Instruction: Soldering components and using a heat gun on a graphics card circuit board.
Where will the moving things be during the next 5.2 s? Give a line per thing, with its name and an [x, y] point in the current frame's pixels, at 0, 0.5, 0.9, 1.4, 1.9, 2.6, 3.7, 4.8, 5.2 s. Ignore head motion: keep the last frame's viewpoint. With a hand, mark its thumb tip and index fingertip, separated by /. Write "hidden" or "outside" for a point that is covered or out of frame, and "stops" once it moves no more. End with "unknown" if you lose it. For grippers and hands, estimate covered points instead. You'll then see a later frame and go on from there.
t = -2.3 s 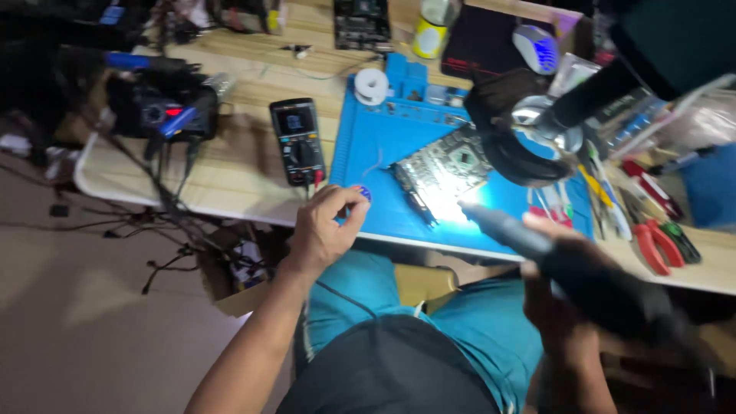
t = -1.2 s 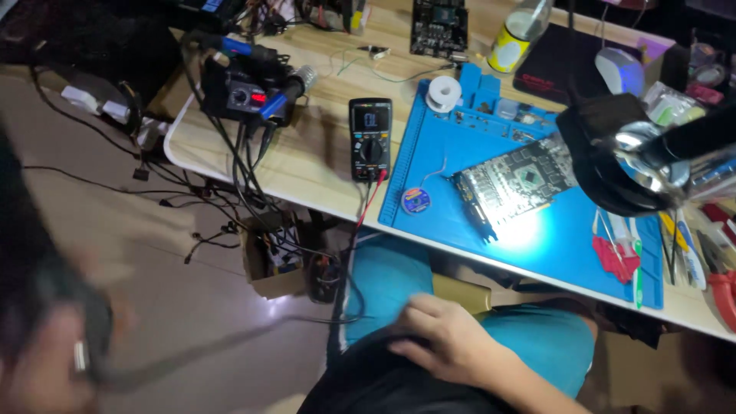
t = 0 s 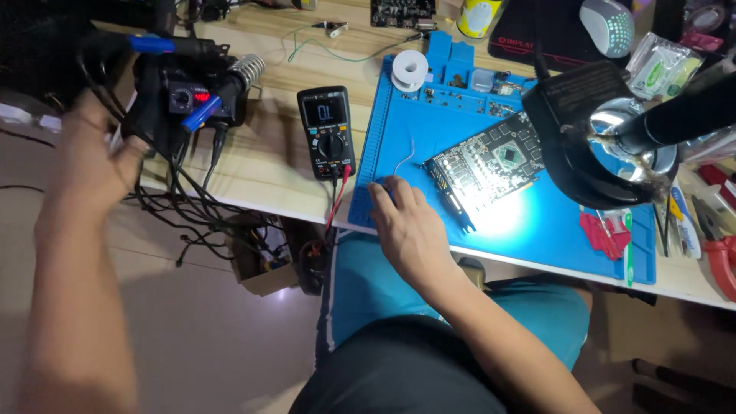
small blue spool of desoldering wick: [385, 192] hidden hidden hidden hidden [438, 262] [432, 236] [443, 259] [436, 261]
red-handled needle-nose pliers: [720, 250] [720, 250] [720, 250] [720, 250] [720, 250] [720, 250] [705, 249] [531, 282] [493, 277]
left hand: [114, 100]/[121, 116] [319, 248]/[370, 238] [346, 234]/[364, 227] [375, 241]/[381, 230] [393, 251]/[398, 243] [459, 263]/[452, 268] [445, 241]/[442, 243] [469, 258]/[465, 266] [463, 256]/[465, 259]
right hand: [377, 211]/[371, 182] [355, 265]/[345, 266] [349, 294]/[341, 280] [416, 243]/[413, 227] [423, 240]/[420, 234] [460, 257]/[460, 260] [710, 270]/[735, 252] [494, 325]/[497, 306] [460, 323]/[449, 298]

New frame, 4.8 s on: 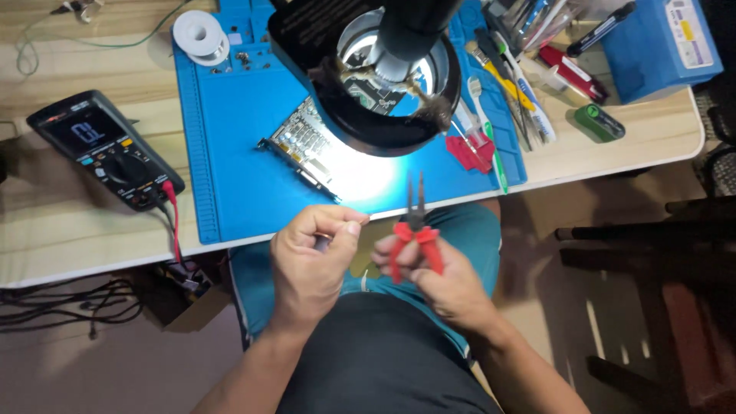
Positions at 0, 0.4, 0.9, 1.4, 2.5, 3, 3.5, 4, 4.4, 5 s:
small blue spool of desoldering wick: [321, 243] [319, 245] [317, 245] [319, 244] [327, 267] [274, 278] [211, 332] [143, 391] outside hidden
red-handled needle-nose pliers: [415, 235] [378, 243] [378, 244] [379, 243] [466, 222] [552, 133] stops
blue soldering iron: outside outside outside outside outside outside outside outside [172, 292] [476, 200]
left hand: [356, 226]/[355, 235] [351, 225]/[355, 227] [352, 225]/[353, 230] [355, 228]/[355, 235] [364, 260]/[362, 266] [308, 259]/[314, 261] [241, 307]/[252, 298] outside [138, 392]/[119, 390] [317, 154]/[310, 167]
right hand: [411, 276]/[407, 258] [378, 288]/[361, 267] [370, 283]/[357, 269] [378, 276]/[373, 273] [450, 243]/[455, 207] [542, 143]/[573, 126] [473, 179]/[473, 166] outside [159, 248]/[137, 224] [439, 178]/[445, 167]

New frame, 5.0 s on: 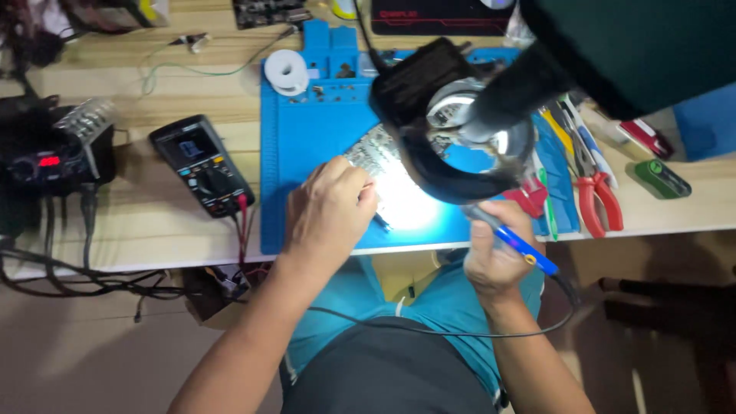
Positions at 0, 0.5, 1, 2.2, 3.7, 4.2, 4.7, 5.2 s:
blue soldering iron: [514, 241] [514, 231] [504, 222] [505, 222] [502, 217] stops
left hand: [364, 182]/[357, 195] [376, 178]/[370, 190] [373, 177]/[374, 187] [371, 179]/[376, 182] stops
right hand: [479, 216]/[485, 206] [471, 207]/[474, 200] [465, 203]/[467, 197] [462, 200]/[466, 194] [460, 196]/[462, 191] stops

